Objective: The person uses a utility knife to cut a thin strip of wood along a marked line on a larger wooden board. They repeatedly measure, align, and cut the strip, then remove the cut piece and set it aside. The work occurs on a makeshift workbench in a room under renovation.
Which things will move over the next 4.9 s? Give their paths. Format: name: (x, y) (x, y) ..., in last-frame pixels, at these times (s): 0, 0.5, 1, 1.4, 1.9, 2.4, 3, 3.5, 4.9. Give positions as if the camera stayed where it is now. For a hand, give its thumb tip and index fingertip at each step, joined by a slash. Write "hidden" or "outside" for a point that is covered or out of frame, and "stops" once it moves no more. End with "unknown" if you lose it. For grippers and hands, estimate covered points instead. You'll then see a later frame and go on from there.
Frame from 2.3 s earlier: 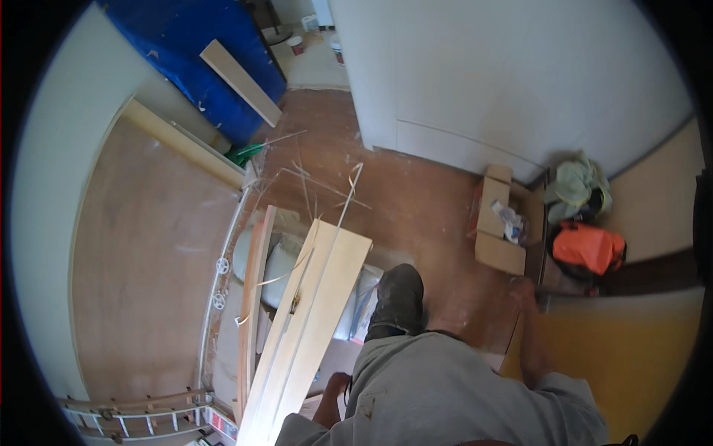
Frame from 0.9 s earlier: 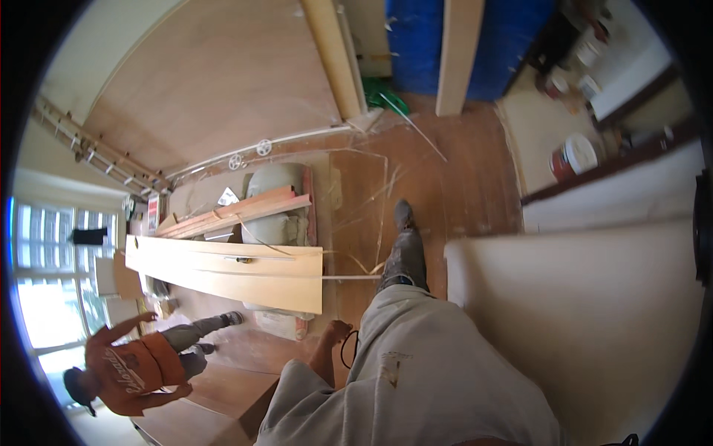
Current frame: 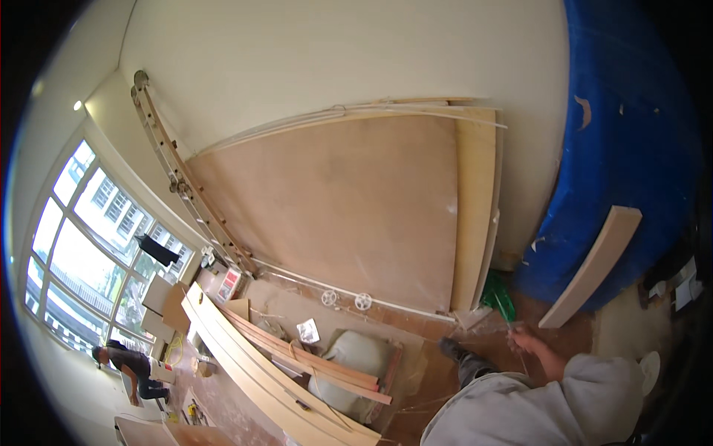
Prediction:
long white plastic strip: (412, 109) (421, 134) (405, 115) (386, 205) (375, 364) (338, 332) (381, 342) (441, 444) outside
left hand: (401, 422)/(398, 424) (384, 360)/(382, 367) (390, 371)/(389, 379) (401, 375)/(399, 382) (434, 325)/(425, 315) (319, 371)/(328, 370) outside/(262, 443) unknown
right hand: (510, 333)/(510, 338) (402, 121)/(405, 119) (417, 81)/(420, 80) (421, 205)/(424, 203) (435, 308)/(436, 304) (406, 341)/(395, 335) (406, 329)/(401, 329) (440, 281)/(442, 280) (414, 428)/(416, 422)

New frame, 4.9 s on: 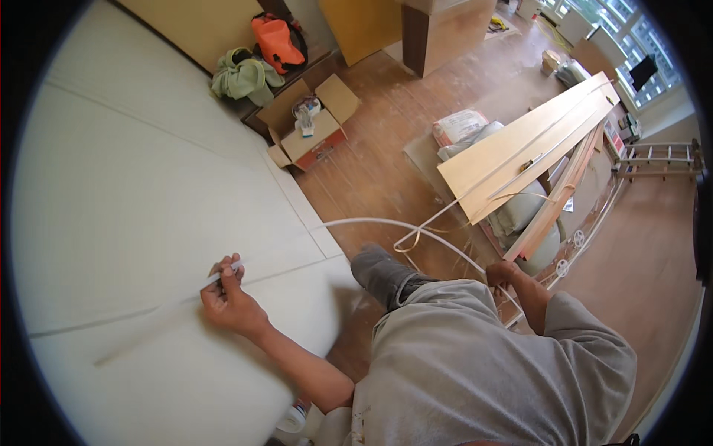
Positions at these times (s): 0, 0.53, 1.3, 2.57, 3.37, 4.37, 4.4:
long white plastic strip: (384, 222) (342, 139) (428, 35) (543, 29) (579, 30) (607, 56) (608, 58)
small dark pen: (215, 280) (218, 127) hidden outside hidden hidden hidden
left hand: (222, 266)/(222, 267) (230, 118)/(230, 121) outside outside (586, 21)/(585, 23) (611, 62)/(609, 62) (611, 64)/(610, 63)
right hand: (491, 286)/(490, 287) (455, 240)/(455, 246) (442, 124)/(447, 131) (540, 81)/(537, 85) (577, 42)/(576, 45) (606, 55)/(605, 55) (607, 57)/(606, 57)

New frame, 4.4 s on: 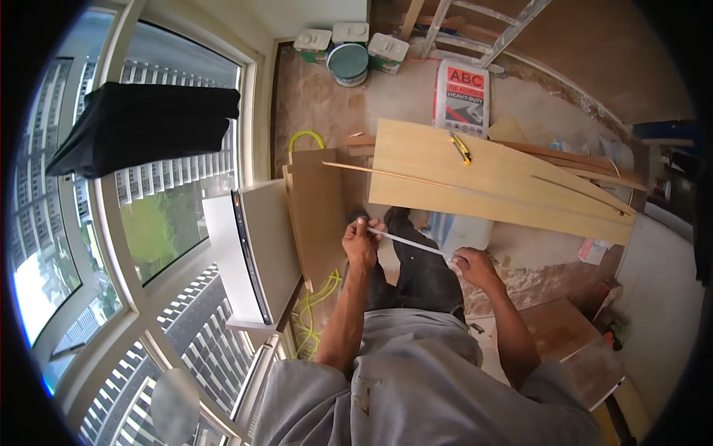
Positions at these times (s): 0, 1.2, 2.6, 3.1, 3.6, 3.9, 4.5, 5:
long white plastic strip: (429, 249) (383, 173) stops
LED strip with red wire: (390, 174) (355, 177) (378, 178) (381, 179) stops
left hand: (360, 219)/(364, 221) (333, 170)/(337, 164) (335, 167)/(338, 164) (336, 168)/(336, 164) (338, 166)/(336, 162) (339, 164)/(337, 160) (344, 168)/(340, 166) (344, 168)/(339, 168)
right hand: (457, 258)/(459, 257) (409, 180)/(407, 177) (404, 176)/(401, 175) (407, 176)/(404, 175) (404, 177)/(402, 176) (402, 180)/(399, 176) stops

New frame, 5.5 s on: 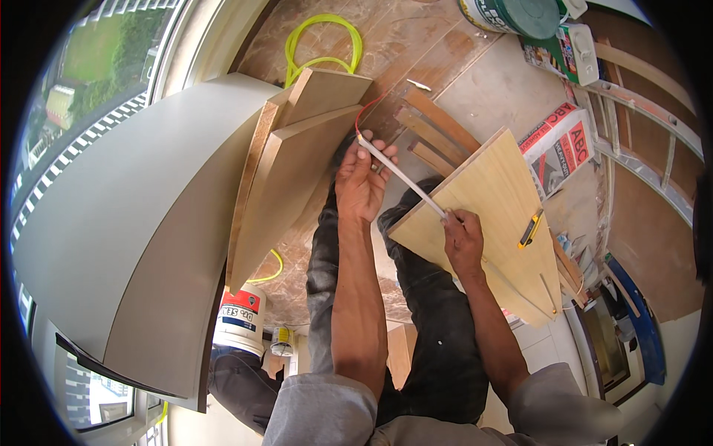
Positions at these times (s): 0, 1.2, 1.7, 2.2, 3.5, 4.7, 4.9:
long white plastic strip: (432, 204) (431, 204) (432, 203) (431, 203) (439, 217) (466, 265) (459, 256)
LED strip with red wire: (401, 175) (400, 177) (401, 176) (400, 176) (416, 192) (433, 219) (438, 230)
left hand: (362, 149)/(368, 134) (372, 148)/(371, 127) (374, 148)/(373, 132) (375, 146)/(374, 134) (345, 134)/(348, 128) (421, 210)/(430, 214) (415, 209)/(426, 214)
right hand: (448, 222)/(448, 211) (446, 221)/(448, 210) (447, 220)/(448, 210) (447, 220)/(448, 210) (449, 235)/(454, 226) (451, 247)/(457, 241) (464, 268)/(475, 262)

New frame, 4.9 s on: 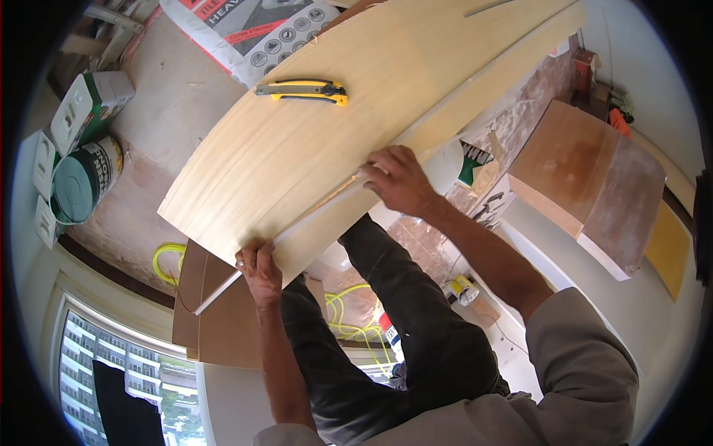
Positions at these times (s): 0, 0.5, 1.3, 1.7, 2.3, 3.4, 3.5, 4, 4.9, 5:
long white plastic strip: (348, 192) (354, 192) (347, 186) (342, 193) (343, 189) (366, 248) (364, 248) (339, 217) (326, 65) (330, 64)
yellow and black utility knife: (303, 90) (303, 90) (303, 90) (303, 90) (303, 90) (303, 90) (303, 90) (303, 90) (369, 127) (366, 134)
LED strip with red wire: (306, 214) (305, 217) (298, 227) (295, 230) (294, 231) (285, 232) stops
small dark pen: hidden hidden (363, 171) (365, 173) (365, 172) (384, 240) (382, 240) (329, 206) (244, 151) (244, 151)
left hand: (268, 252)/(272, 244) (269, 257)/(273, 250) (269, 256)/(274, 251) (269, 256)/(274, 250) (269, 256)/(275, 250) (360, 252)/(356, 250) (359, 252)/(355, 250) (328, 237)/(324, 240) (253, 137)/(250, 141) (253, 137)/(250, 141)
right hand: (367, 189)/(362, 172) (377, 189)/(381, 180) (362, 179)/(367, 169) (361, 179)/(370, 170) (360, 177)/(368, 168) (379, 246)/(390, 234) (377, 246)/(388, 235) (355, 218)/(359, 197) (392, 147)/(373, 110) (389, 153)/(370, 121)

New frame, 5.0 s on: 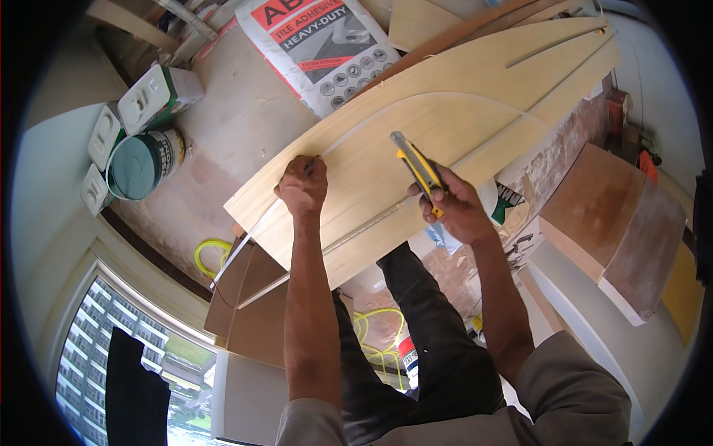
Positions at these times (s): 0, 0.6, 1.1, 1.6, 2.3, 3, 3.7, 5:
long white plastic strip: (390, 105) (399, 104) (404, 101) (407, 100) (404, 100) (390, 97) (388, 80) (382, 82)
yellow and black utility knife: (419, 172) (407, 181) (400, 184) (398, 185) (395, 189) (402, 173) (341, 144) (333, 157)
left hand: (318, 159)/(314, 162) (316, 159)/(312, 164) (314, 159)/(311, 165) (314, 160)/(311, 167) (314, 160)/(311, 167) (309, 148)/(305, 153) (303, 141)/(299, 142) (299, 140)/(295, 135)
right hand: (435, 189)/(422, 160) (425, 189)/(405, 175) (415, 191)/(400, 180) (411, 188)/(408, 182) (408, 191)/(401, 183) (419, 172)/(402, 173) (348, 163)/(356, 142) (342, 180)/(346, 153)

